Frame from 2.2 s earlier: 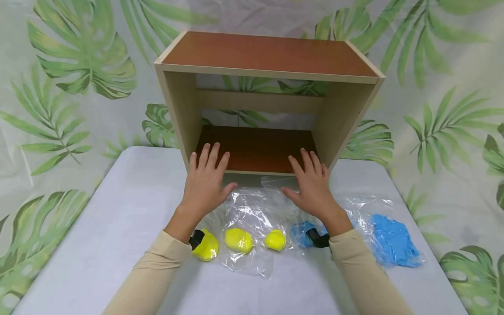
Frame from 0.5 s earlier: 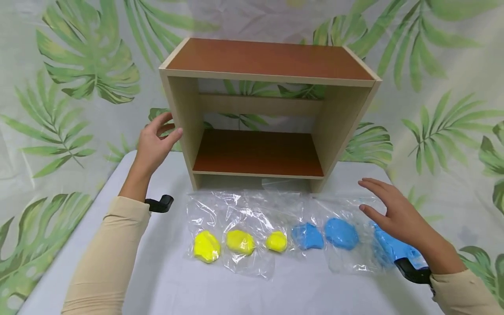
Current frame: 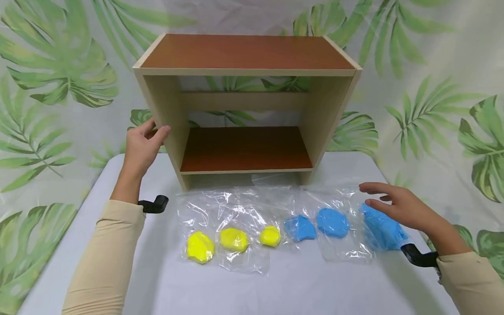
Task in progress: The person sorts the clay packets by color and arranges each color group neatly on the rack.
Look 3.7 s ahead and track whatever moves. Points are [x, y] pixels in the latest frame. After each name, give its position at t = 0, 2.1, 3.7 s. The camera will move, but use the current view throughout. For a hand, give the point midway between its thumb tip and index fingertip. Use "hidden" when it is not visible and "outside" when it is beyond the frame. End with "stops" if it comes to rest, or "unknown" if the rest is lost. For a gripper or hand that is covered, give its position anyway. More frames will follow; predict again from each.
large blue clay packet: [383, 227] [386, 225] [394, 190]
right hand: [364, 195] [398, 217] [409, 185]

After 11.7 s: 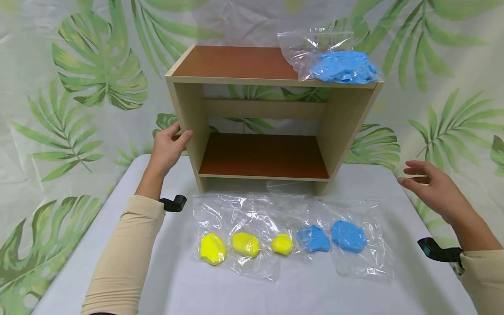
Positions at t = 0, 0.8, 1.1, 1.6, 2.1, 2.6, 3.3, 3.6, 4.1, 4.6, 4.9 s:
medium round blue clay packet: [348, 236] [348, 236] [348, 236] [348, 236] [348, 236] [349, 235] [349, 236] [347, 239] [354, 224] [352, 213] [341, 211]
right hand: [403, 171] [384, 225] [374, 228] [372, 230] [370, 229] [365, 224] [359, 228] [355, 234] [366, 222] [363, 211] [353, 208]

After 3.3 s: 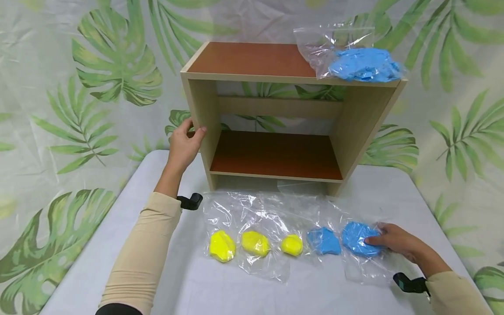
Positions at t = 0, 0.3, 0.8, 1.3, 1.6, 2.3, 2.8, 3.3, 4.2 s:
medium round blue clay packet: [361, 239] [360, 243] [368, 228] [366, 216] [355, 214] [323, 203] [311, 192] [313, 163] [326, 82]
right hand: [372, 232] [368, 237] [380, 226] [378, 215] [368, 211] [334, 200] [322, 189] [328, 160] [343, 81]

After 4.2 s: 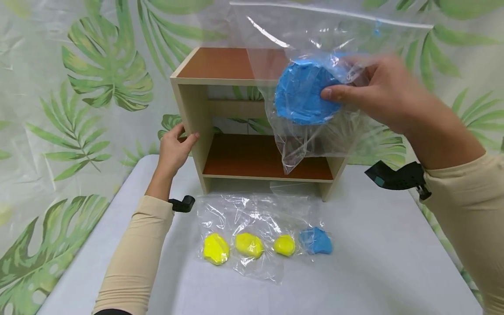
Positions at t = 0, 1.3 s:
medium round blue clay packet: [308, 92] [286, 37]
right hand: [326, 91] [309, 23]

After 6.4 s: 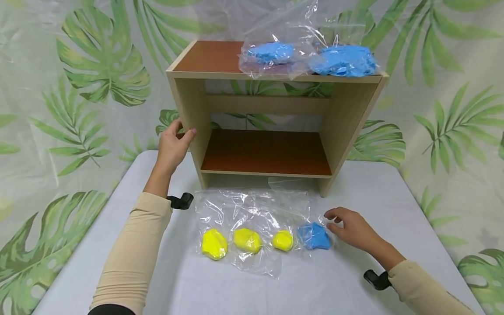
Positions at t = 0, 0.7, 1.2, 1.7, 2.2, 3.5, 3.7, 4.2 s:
small blue clay packet: [314, 236] [314, 236] [314, 236] [315, 236] [323, 235] [332, 225] [335, 223] [340, 219]
right hand: [328, 220] [325, 228] [326, 226] [333, 221] [331, 225] [339, 222] [341, 220] [346, 215]

